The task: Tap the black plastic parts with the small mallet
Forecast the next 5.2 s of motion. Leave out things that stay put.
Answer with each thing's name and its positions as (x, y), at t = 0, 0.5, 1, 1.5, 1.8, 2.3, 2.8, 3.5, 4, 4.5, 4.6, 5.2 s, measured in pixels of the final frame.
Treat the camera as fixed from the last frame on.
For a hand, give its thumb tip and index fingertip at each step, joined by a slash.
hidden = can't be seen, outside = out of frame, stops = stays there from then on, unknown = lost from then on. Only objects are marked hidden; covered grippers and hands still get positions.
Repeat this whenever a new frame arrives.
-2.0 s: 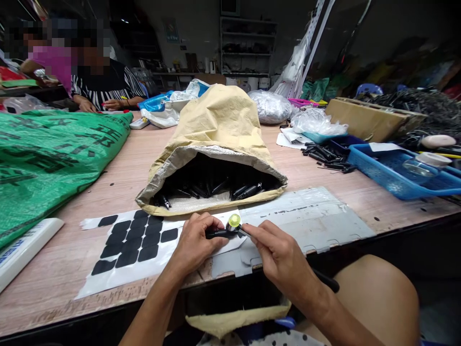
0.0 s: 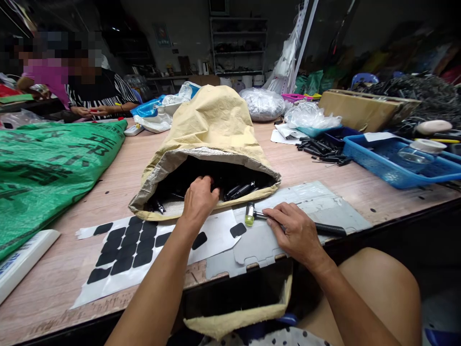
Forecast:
small mallet with yellow-green tip: (251, 214) (251, 214) (251, 213) (227, 222) (215, 230) (234, 217) (255, 211) stops
black plastic part: hidden (210, 201) (217, 236) (214, 235) (209, 236) (216, 235) (216, 235) (250, 312) hidden hidden hidden hidden
black plastic part: (158, 205) (158, 205) (158, 205) (158, 205) (158, 205) (158, 205) (158, 205) (158, 205) (158, 205) (157, 201) (158, 202) (224, 229)
left hand: (217, 189)/(215, 186) (223, 205)/(217, 201) (222, 239)/(221, 234) (220, 239)/(221, 234) (221, 239)/(217, 242) (219, 240)/(220, 234) (218, 240)/(218, 232) (245, 311)/(252, 307) (224, 262)/(226, 260) (170, 199)/(159, 199) (168, 201)/(158, 201) (223, 237)/(224, 226)
right hand: (272, 218)/(263, 211) (272, 219)/(264, 211) (272, 218)/(263, 211) (255, 234)/(235, 222) (247, 242)/(223, 230) (259, 234)/(241, 220) (276, 214)/(267, 209) stops

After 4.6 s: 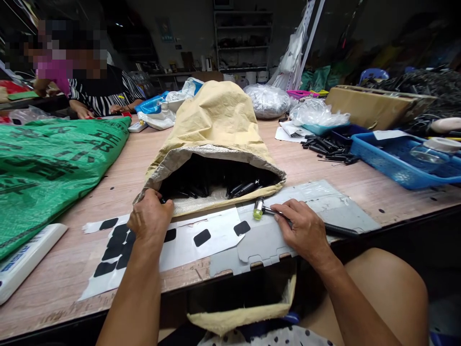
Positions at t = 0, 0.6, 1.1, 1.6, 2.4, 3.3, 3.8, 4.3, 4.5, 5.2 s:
small mallet with yellow-green tip: (259, 209) (259, 209) (258, 207) (223, 229) (259, 206) stops
black plastic part: (161, 199) (227, 227) (224, 231) (215, 231) (223, 230) stops
left hand: (172, 198)/(162, 197) (227, 235)/(228, 224) (227, 235)/(228, 229) (227, 234)/(226, 237) (226, 232)/(229, 230) (223, 222)/(222, 237) (222, 221)/(217, 238) stops
right hand: (280, 214)/(272, 208) (280, 214)/(271, 208) (276, 215)/(265, 207) (254, 236)/(232, 225) (277, 215)/(269, 205) (279, 215)/(272, 208) stops

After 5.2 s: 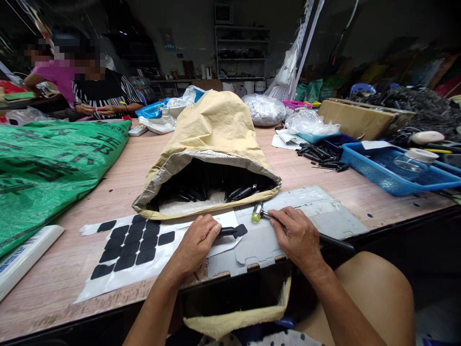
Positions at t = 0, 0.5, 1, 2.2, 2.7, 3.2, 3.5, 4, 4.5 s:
small mallet with yellow-green tip: (257, 212) (257, 213) (258, 213) (257, 212) (257, 213) (258, 208) (229, 213) (233, 213) (250, 214)
black plastic part: (225, 232) (228, 236) (241, 300) hidden hidden hidden hidden hidden hidden
black plastic part: hidden hidden hidden (164, 200) (218, 229) stops
left hand: (222, 224)/(217, 240) (224, 232)/(224, 242) (230, 303)/(238, 294) (172, 199)/(169, 200) (214, 234)/(218, 226) (222, 235)/(223, 230) (221, 235)/(222, 230) (221, 236)/(222, 231) (218, 235)/(220, 228)
right hand: (274, 219)/(269, 212) (275, 219)/(269, 212) (275, 219)/(269, 212) (275, 220)/(269, 212) (275, 219)/(269, 212) (276, 216)/(268, 208) (250, 225)/(235, 216) (255, 229)/(237, 217) (269, 220)/(260, 214)

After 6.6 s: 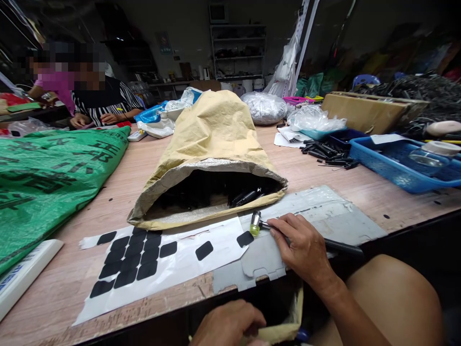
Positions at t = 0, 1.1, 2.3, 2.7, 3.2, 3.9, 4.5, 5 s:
small mallet with yellow-green tip: (256, 224) (257, 223) (233, 235) (246, 226) (260, 218) stops
black plastic part: hidden (228, 222) (222, 242) (225, 240) (226, 234) (225, 242) (226, 241) (256, 332)
left hand: (270, 342)/(271, 307) (231, 225)/(228, 220) (227, 246)/(232, 243) (228, 244)/(229, 238) (222, 230)/(222, 246) (225, 247)/(227, 240) (228, 245)/(228, 241) (255, 329)/(254, 330)
right hand: (276, 229)/(269, 222) (276, 229)/(269, 222) (263, 247)/(241, 234) (271, 240)/(253, 226) (280, 225)/(272, 217) stops

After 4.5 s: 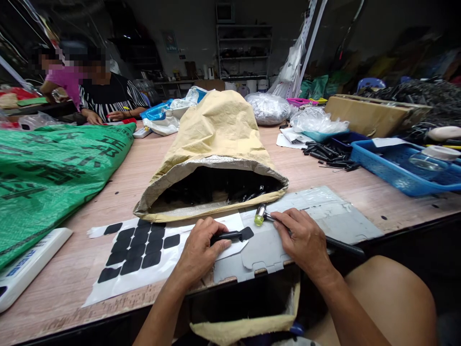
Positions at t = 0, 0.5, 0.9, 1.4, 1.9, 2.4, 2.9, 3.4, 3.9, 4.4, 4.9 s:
small mallet with yellow-green tip: (260, 215) (261, 215) (261, 215) (261, 215) (260, 215) (261, 214) (243, 222) (238, 222) (253, 215) (260, 217) (260, 217)
black plastic part: (227, 235) (253, 319) hidden hidden hidden hidden hidden hidden hidden hidden hidden
black plastic part: hidden hidden hidden hidden (202, 202) (226, 237) (225, 238) (225, 238) (225, 238) stops
left hand: (229, 239)/(229, 235) (253, 315)/(252, 317) (236, 309)/(239, 307) (214, 209)/(212, 206) (202, 205)/(200, 202) (227, 241)/(226, 236) (228, 243)/(229, 238) (228, 243)/(228, 239) (227, 244)/(227, 239) (225, 242)/(224, 233) (225, 238)/(227, 233)
right hand: (279, 221)/(272, 214) (279, 221)/(272, 215) (279, 221)/(272, 214) (279, 221)/(273, 214) (279, 222)/(272, 215) (279, 221)/(272, 215) (266, 233)/(251, 220) (262, 240)/(242, 226) (275, 230)/(259, 216) (279, 224)/(272, 218) (279, 224)/(272, 218)

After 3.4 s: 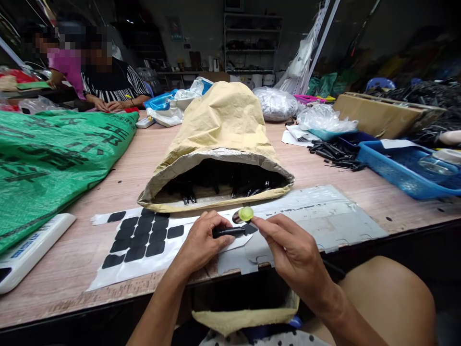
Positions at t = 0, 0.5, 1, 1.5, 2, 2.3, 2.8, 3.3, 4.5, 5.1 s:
small mallet with yellow-green tip: (245, 215) (260, 209) (264, 213) (264, 212) (264, 213) (265, 212) (263, 213) (264, 213) (265, 212) (236, 214)
black plastic part: (229, 232) (229, 231) (227, 230) (227, 228) (229, 228) (229, 230) (255, 299) hidden hidden hidden
left hand: (232, 236)/(232, 232) (231, 237)/(231, 232) (229, 235)/(228, 227) (230, 231)/(231, 227) (229, 226)/(230, 231) (227, 226)/(228, 235) (251, 301)/(254, 297) (252, 221)/(250, 221) (232, 234)/(230, 228) (231, 235)/(229, 229)
right hand: (269, 234)/(249, 220) (281, 226)/(266, 211) (284, 220)/(276, 213) (284, 220)/(276, 213) (283, 220)/(276, 214) (283, 220)/(277, 213) (283, 220)/(277, 213) (283, 220)/(276, 213) (285, 219)/(276, 211) (259, 230)/(241, 217)

